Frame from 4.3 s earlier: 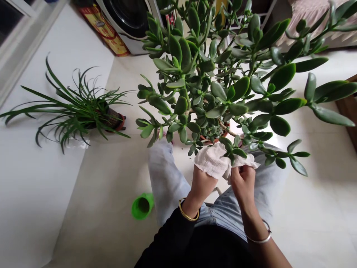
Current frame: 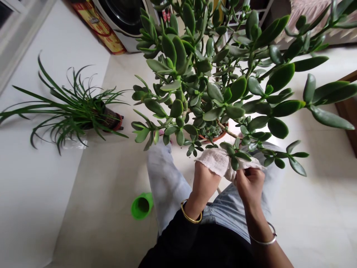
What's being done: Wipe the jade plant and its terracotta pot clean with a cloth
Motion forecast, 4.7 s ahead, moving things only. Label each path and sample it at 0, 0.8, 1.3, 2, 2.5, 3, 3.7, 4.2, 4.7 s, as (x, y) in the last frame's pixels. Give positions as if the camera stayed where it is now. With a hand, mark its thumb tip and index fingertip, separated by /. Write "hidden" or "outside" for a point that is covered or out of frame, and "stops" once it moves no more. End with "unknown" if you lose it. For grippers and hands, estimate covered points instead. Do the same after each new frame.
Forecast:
pale pinkish-white cloth: (224, 163) (224, 165) (226, 170) (228, 185) (236, 199) (235, 192) (233, 182) (233, 194) (232, 195)
left hand: (229, 160)/(227, 155) (223, 163)/(222, 156) (219, 166)/(220, 162) (214, 180)/(209, 176) (233, 207)/(249, 190) (218, 181)/(224, 172) (221, 169)/(227, 158) (217, 166)/(230, 159) (216, 165)/(229, 157)
right hand: (236, 164)/(244, 178) (239, 167)/(247, 184) (241, 170)/(246, 184) (245, 187)/(243, 182) unknown

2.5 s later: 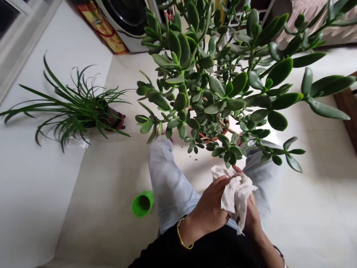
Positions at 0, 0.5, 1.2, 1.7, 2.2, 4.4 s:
pale pinkish-white cloth: (237, 192) (235, 185) (234, 174) (233, 186) (232, 187) hidden
left hand: (234, 201)/(249, 183) (219, 174)/(225, 166) (221, 163)/(227, 153) (217, 160)/(231, 153) (216, 159)/(229, 151) (234, 172)/(237, 150)

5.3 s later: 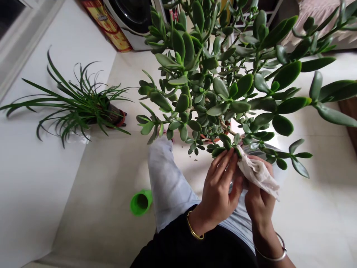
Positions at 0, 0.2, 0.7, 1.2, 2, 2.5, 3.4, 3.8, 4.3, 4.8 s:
pale pinkish-white cloth: (258, 174) (258, 180) (258, 175) (255, 171) (264, 180) (251, 176) (244, 174) (243, 174) (248, 177) (263, 194)
left hand: (239, 179)/(240, 153) (239, 180)/(240, 152) (239, 179)/(242, 153) (239, 179)/(242, 152) (230, 176)/(235, 155) (211, 154)/(215, 149) (222, 148)/(229, 147) (221, 149)/(229, 150) (223, 148)/(232, 147) (221, 148)/(228, 149)
right hand: (247, 171)/(246, 159) (249, 178)/(247, 165) (245, 172)/(247, 159) (241, 168)/(243, 156) (262, 180)/(263, 168) (243, 176)/(252, 158) (246, 172)/(238, 148) (245, 171)/(240, 151) (249, 175)/(245, 155) (263, 188)/(257, 171)

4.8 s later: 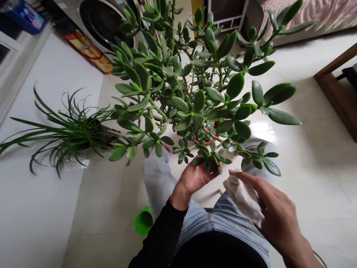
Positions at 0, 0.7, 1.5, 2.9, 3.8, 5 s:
pale pinkish-white cloth: (244, 198) (243, 188) (217, 159) (219, 153) (219, 150) (210, 158)
left hand: (206, 155)/(213, 155) (203, 155)/(211, 146) (206, 156)/(207, 149) (204, 155)/(209, 147) (206, 155)/(211, 146) (204, 155)/(214, 150)
right hand: (244, 192)/(235, 176) (245, 184)/(245, 176) (223, 147)/(217, 146) (221, 160)/(211, 146) (222, 161)/(213, 145) (212, 166)/(202, 153)

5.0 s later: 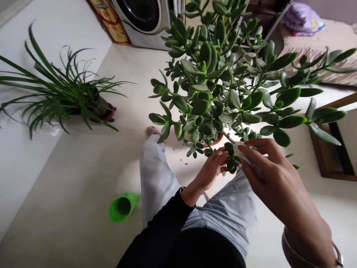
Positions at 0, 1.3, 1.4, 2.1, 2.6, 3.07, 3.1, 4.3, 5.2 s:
pale pinkish-white cloth: (243, 154) (259, 174) (260, 194) (199, 168) (213, 156) (216, 145) (216, 145) (219, 147) (216, 150)
left hand: (230, 151)/(234, 150) (231, 151)/(237, 147) (228, 153)/(232, 146) (195, 155)/(194, 154) (219, 148)/(221, 146) (226, 149)/(227, 137) (227, 149)/(229, 138) (233, 150)/(237, 143) (226, 135)/(221, 136)
right hand: (244, 162)/(234, 148) (254, 174)/(247, 164) (256, 188)/(253, 186) (211, 193)/(213, 175) (247, 161)/(235, 155) (244, 154)/(238, 150) (244, 154)/(238, 150) (239, 152)/(240, 151) (237, 153)/(236, 151)

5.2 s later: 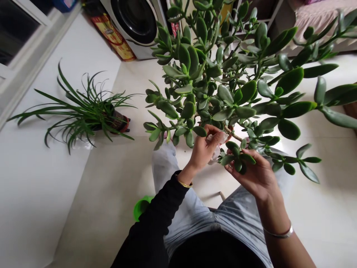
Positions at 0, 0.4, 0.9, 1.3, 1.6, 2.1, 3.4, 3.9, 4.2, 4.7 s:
pale pinkish-white cloth: (218, 150) (221, 156) (222, 158) (220, 153) (221, 154) (219, 154) (220, 154) stops
left hand: (226, 134)/(222, 135) (232, 138)/(233, 149) (237, 143)/(233, 152) (228, 134)/(235, 136) (235, 135)/(238, 135) (243, 143)/(242, 138) (246, 143)/(242, 137) (249, 146)/(245, 143) (248, 144)/(248, 142) (227, 138)/(228, 136)

